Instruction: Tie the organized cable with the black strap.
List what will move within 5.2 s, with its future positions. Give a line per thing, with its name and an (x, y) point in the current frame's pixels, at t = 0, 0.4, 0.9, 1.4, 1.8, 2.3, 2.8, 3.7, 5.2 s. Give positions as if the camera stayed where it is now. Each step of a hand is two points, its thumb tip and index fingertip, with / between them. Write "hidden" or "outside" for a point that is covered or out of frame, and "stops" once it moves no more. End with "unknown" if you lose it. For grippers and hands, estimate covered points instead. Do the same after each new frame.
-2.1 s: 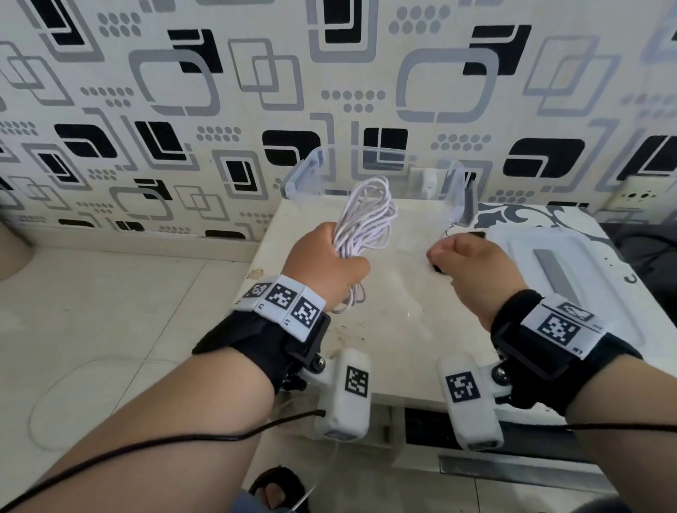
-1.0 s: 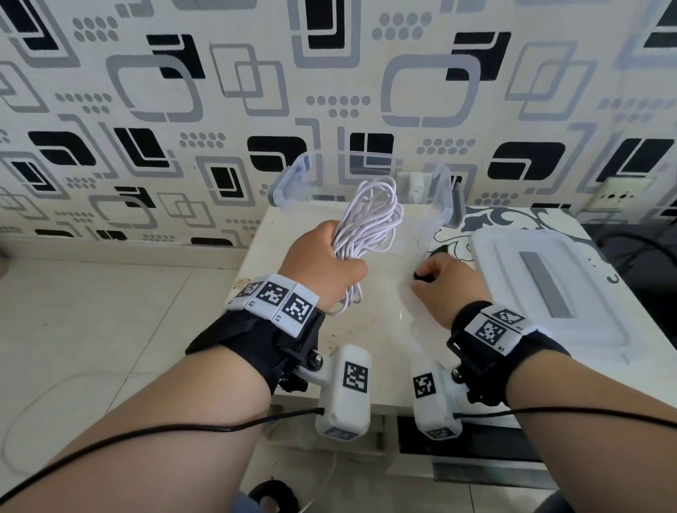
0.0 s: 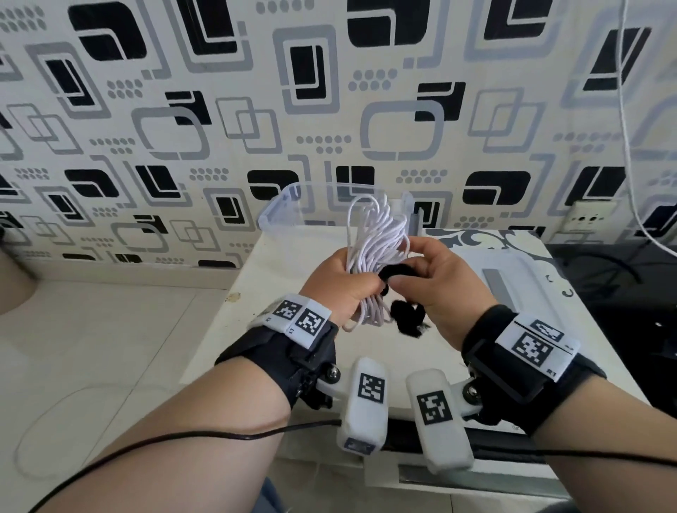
coiled white cable: (373, 257) (322, 242) (306, 238) (279, 239) (282, 240) (348, 257) (367, 272) (358, 256) (407, 316)
black strap: (403, 298) (387, 266) (357, 255) (337, 267) (353, 261) (367, 324) (374, 318) (372, 297) (393, 313)
left hand: (386, 287)/(386, 263) (332, 261)/(324, 252) (314, 258)/(309, 250) (290, 257)/(285, 257) (292, 258)/(285, 251) (351, 278)/(348, 267) (383, 296)/(377, 295) (369, 259)/(370, 264) (415, 348)/(418, 279)
right hand: (387, 279)/(387, 246) (405, 279)/(408, 269) (390, 273)/(387, 268) (392, 265)/(389, 257) (408, 255)/(420, 258) (388, 268)/(386, 263) (383, 278)/(379, 268) (371, 271)/(385, 274) (493, 258)/(489, 261)

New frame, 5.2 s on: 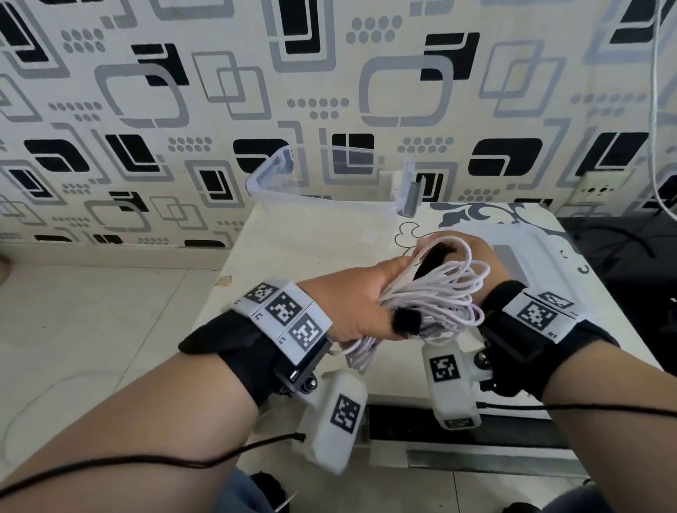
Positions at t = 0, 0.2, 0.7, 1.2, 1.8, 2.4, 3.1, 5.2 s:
coiled white cable: (425, 301) (424, 308) (402, 303) (356, 259) (377, 236) (366, 227) (308, 202) (418, 304)
black strap: (415, 301) (413, 316) (392, 269) (366, 251) (382, 242) (387, 243) (312, 236) (405, 305)
left hand: (439, 340)/(434, 258) (431, 343)/(436, 297) (376, 316)/(362, 306) (370, 261)/(352, 264) (384, 257)/(380, 255) (374, 221)/(371, 231) (314, 204)/(319, 205) (419, 334)/(417, 297)
right hand: (518, 233)/(510, 237) (423, 261)/(418, 259) (397, 251)/(390, 242) (379, 261)/(382, 267) (395, 251)/(406, 268) (397, 261)/(413, 258) (396, 270)/(418, 275) (421, 261)/(410, 253)

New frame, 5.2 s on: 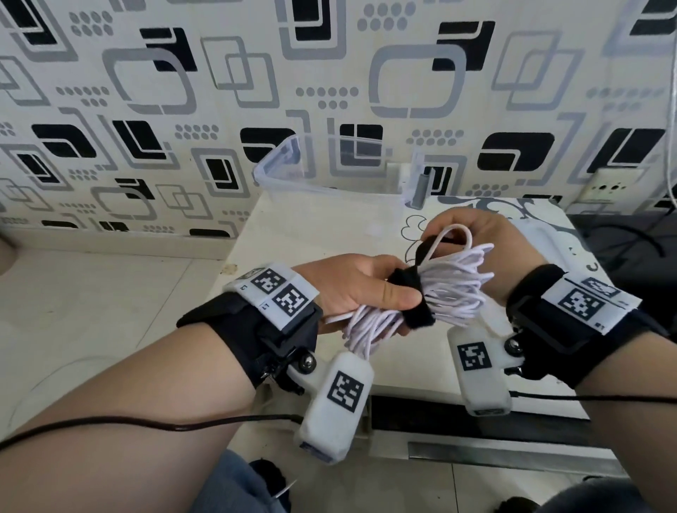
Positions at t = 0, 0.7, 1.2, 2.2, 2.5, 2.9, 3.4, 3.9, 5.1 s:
coiled white cable: (425, 295) (391, 292) (381, 278) (376, 230) (375, 226) (380, 223) (388, 221) (398, 240) (366, 227)
black strap: (413, 296) (382, 279) (383, 267) (378, 228) (374, 223) (383, 221) (389, 217) (399, 241) (353, 220)
left hand: (426, 325)/(424, 288) (386, 300)/(379, 279) (392, 283)/(376, 254) (363, 239)/(382, 241) (380, 223)/(392, 229) (379, 207)/(394, 223) (360, 187)/(414, 233) (382, 222)/(385, 218) (322, 185)/(317, 193)
right hand: (429, 253)/(419, 244) (397, 264)/(378, 269) (404, 266)/(404, 265) (404, 250)/(397, 246) (385, 241)/(394, 242) (399, 233)/(413, 222) (391, 226)/(380, 236) (384, 254)/(402, 225) (381, 244)/(380, 229)

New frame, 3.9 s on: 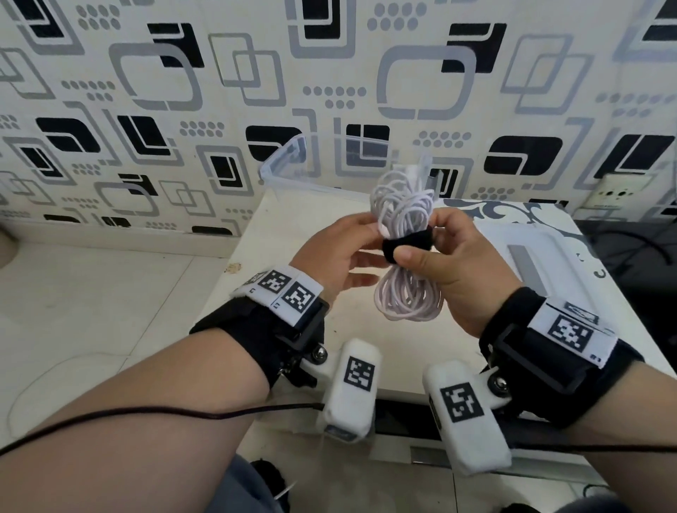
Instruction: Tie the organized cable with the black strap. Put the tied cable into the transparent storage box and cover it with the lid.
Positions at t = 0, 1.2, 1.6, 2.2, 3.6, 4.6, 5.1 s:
coiled white cable: (406, 243) (372, 227) (385, 198) (347, 196) (367, 275) stops
black strap: (407, 244) (360, 222) (379, 196) (351, 206) (381, 240) stops
white lid with gray handle: (528, 271) (528, 271) (528, 271) (528, 271) (528, 271) (532, 282) (539, 215)
left hand: (392, 224)/(393, 221) (331, 186)/(325, 194) (319, 157)/(320, 166) (265, 154)/(291, 163) (320, 132)/(356, 166) (394, 141)/(419, 176) (372, 138)/(397, 174)
right hand: (394, 258)/(411, 227) (390, 247)/(389, 231) (412, 200)/(412, 196) (371, 148)/(393, 149) (473, 233)/(483, 228) (519, 301)/(533, 306) (545, 243)/(542, 236)

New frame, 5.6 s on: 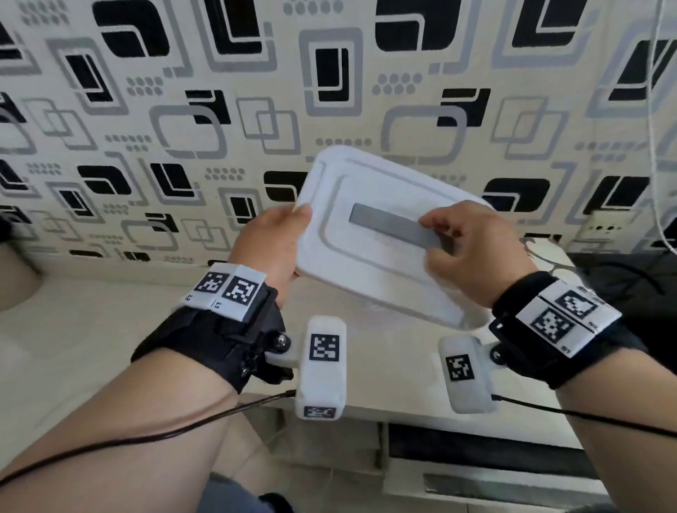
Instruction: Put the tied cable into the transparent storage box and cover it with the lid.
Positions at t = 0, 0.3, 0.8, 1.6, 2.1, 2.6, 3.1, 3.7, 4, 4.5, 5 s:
coiled white cable: (379, 304) (379, 304) (379, 304) (379, 304) (379, 304) (379, 304) (379, 304) (379, 304) (384, 297) (430, 282) (426, 284)
white lid with gray handle: (394, 227) (354, 206) (351, 237) (360, 246) (362, 247) (361, 247) (362, 248) (361, 248) (370, 240) (419, 226) (420, 225)
transparent storage box: (365, 301) (365, 301) (365, 301) (365, 301) (365, 301) (365, 301) (365, 301) (364, 303) (371, 294) (417, 276) (417, 275)
left hand: (303, 194)/(315, 213) (271, 216)/(282, 225) (265, 241)/(271, 254) (278, 262)/(259, 250) (281, 258)/(269, 245) (292, 259)/(273, 237) (291, 256)/(274, 236) (287, 257)/(284, 232) (296, 244)/(275, 222) (353, 246)/(344, 209) (350, 242)/(338, 213)
right hand: (430, 250)/(419, 222) (439, 233)/(455, 205) (430, 260)/(441, 234) (435, 250)/(450, 252) (442, 255)/(443, 240) (445, 258)/(443, 235) (444, 258)/(433, 238) (442, 258)/(436, 237) (449, 257)/(447, 241) (498, 245)/(496, 233) (496, 242)/(497, 230)

